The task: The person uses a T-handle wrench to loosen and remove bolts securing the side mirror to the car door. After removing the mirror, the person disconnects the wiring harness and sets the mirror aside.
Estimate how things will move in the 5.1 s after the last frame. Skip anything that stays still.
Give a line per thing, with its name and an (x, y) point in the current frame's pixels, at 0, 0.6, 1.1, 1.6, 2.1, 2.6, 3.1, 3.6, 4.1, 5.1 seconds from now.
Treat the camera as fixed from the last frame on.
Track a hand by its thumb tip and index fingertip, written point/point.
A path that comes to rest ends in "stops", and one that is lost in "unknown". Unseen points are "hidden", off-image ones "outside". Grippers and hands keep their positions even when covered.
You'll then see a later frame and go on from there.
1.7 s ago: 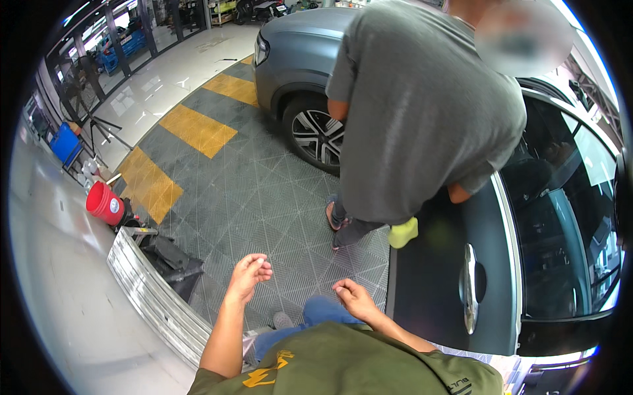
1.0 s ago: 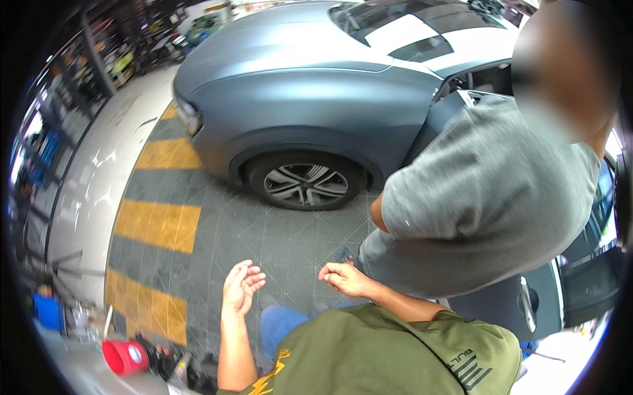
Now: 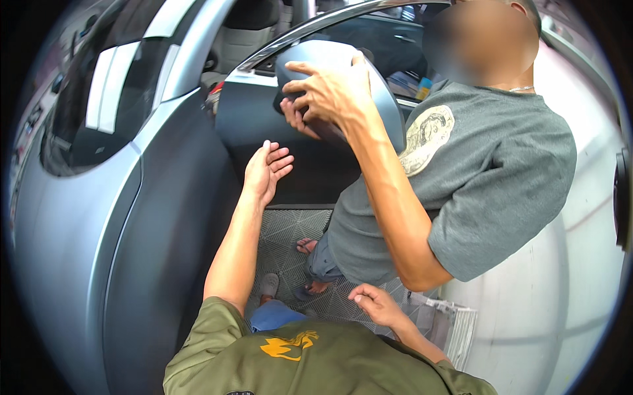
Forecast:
blue-grey car side mirror: (341, 89) (335, 83) (331, 87) (338, 87) (328, 102) (328, 125) (317, 143) (322, 146) (309, 154) (299, 137)
small silver nuts: hidden hidden hidden hidden hidden (310, 65) (310, 77) (315, 80) (306, 92) (319, 99)
left hand: (266, 145)/(282, 150) (268, 87)/(278, 92) (256, 89)/(280, 94) (260, 73)/(278, 82) (258, 76)/(279, 79) (280, 87)/(296, 83) (280, 95)/(296, 92) (285, 85)/(298, 88) (279, 93)/(291, 94) (294, 91)/(302, 96)
right hand: (354, 300)/(349, 299) (364, 58)/(368, 75) (329, 28)/(337, 33) (329, 31)/(334, 38) (320, 31)/(324, 38) (311, 58)/(314, 64) (304, 81)/(308, 85) (307, 87)/(312, 88) (298, 99)/(303, 98) (309, 102)/(313, 100)

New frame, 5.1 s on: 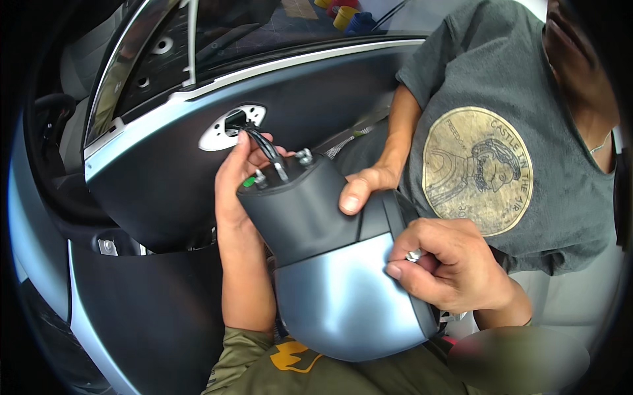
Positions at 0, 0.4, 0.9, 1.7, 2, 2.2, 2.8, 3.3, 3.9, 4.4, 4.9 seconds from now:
blue-grey car side mirror: (341, 267) (348, 278) (458, 280) hidden hidden hidden hidden hidden hidden hidden hidden
small silver nuts: (414, 256) (432, 270) (534, 310) (498, 153) (488, 101) (461, 81) hidden hidden (337, 3) hidden hidden
left hand: (236, 137)/(263, 141) (251, 155)/(267, 154) (319, 235)/(333, 233) (491, 150)/(495, 155) (481, 96)/(485, 99) (459, 76)/(462, 77) (406, 37)/(408, 37) (356, 12)/(356, 13) (334, 2)/(331, 5) (271, 50)/(267, 61) (273, 56)/(281, 80)
right hand: (391, 269)/(403, 263) (414, 284)/(414, 278) (530, 314)/(526, 313) (499, 155)/(496, 154) (495, 101)/(492, 97) (484, 80)/(481, 78) (449, 33)/(447, 34) outside outside (247, 59)/(240, 69) (258, 67)/(255, 82)

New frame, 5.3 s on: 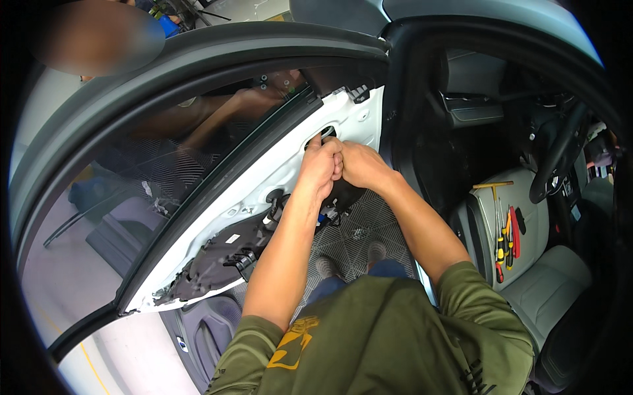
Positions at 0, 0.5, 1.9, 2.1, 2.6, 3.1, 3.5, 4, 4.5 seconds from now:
left hand: (338, 149)/(322, 130) (318, 217)/(317, 196) (329, 264)/(333, 253) (331, 262)/(335, 250) (311, 271)/(316, 260) (297, 275)/(302, 264) (291, 279)/(296, 267) (332, 256)/(334, 247) (318, 252)/(322, 250)
right hand: (335, 163)/(328, 139) (328, 158)/(330, 131) (306, 140)/(308, 142) (306, 135)/(300, 142) (300, 138)/(307, 126) (298, 142)/(301, 131) (297, 137)/(302, 143) (305, 133)/(308, 141) (311, 128)/(312, 128)

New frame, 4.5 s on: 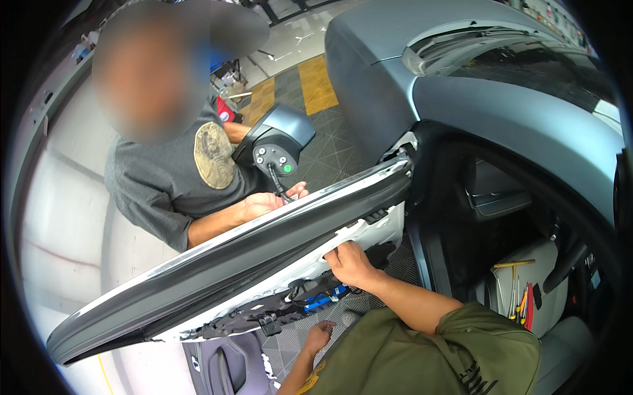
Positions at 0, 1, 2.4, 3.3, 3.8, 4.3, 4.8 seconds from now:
left hand: (330, 328)/(334, 325) (342, 328)/(345, 326) (306, 342)/(309, 340) (322, 332)/(325, 328) (302, 334)/(304, 332) (311, 355)/(315, 353) outside/(223, 394)
right hand: (327, 250)/(329, 246) (329, 255)/(328, 245) (313, 259)/(312, 248) (348, 253)/(347, 248) (354, 257)/(356, 250) (317, 322)/(314, 314) (232, 389)/(231, 391)

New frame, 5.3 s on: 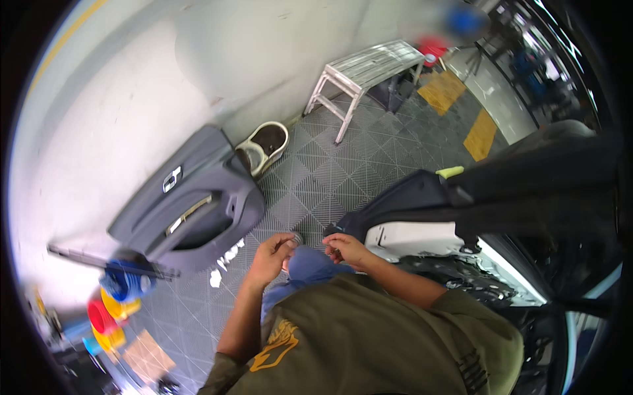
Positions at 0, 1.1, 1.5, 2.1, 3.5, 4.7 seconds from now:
blue-grey car side mirror: hidden (545, 143) (545, 143) (548, 145) (561, 151) (548, 149)
small silver nuts: hidden (454, 109) (508, 160) (542, 177) (542, 158) (534, 156)
left hand: (291, 242)/(294, 236) (495, 69)/(497, 75) (552, 128)/(546, 129) (543, 134)/(534, 142) (553, 156)/(552, 164) (542, 155)/(540, 164)
right hand: (330, 242)/(323, 242) (456, 110)/(456, 111) (509, 160)/(507, 160) (544, 177)/(543, 179) (540, 156)/(541, 158) (533, 154)/(535, 158)

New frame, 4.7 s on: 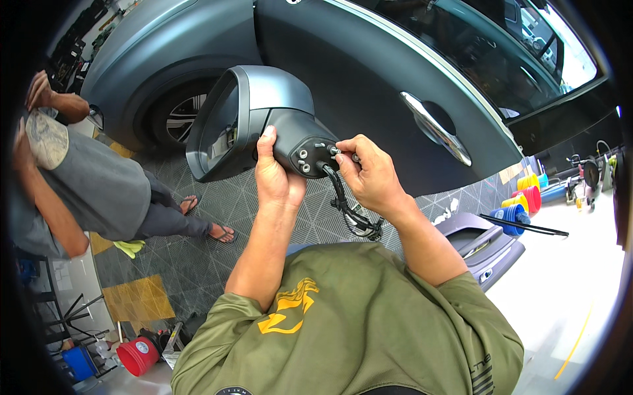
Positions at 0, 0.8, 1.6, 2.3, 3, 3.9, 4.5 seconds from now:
blue-grey car side mirror: (255, 120) (231, 156) (159, 151) (87, 168) (57, 235) (58, 287) (64, 310)
small silver nuts: (336, 151) hidden hidden hidden hidden (63, 243) (60, 268)
left hand: (268, 128)/(286, 119) (250, 155)/(267, 146) (176, 152)/(190, 146) (103, 157)/(105, 157) (62, 218)/(65, 218) (57, 273)/(61, 279) (61, 296)/(68, 302)
right hand: (341, 157)/(342, 147) (312, 170)/(315, 161) (214, 153)/(220, 144) (131, 133)/(136, 127) (73, 191)/(75, 188) (63, 244)/(62, 252) (61, 268)/(62, 271)

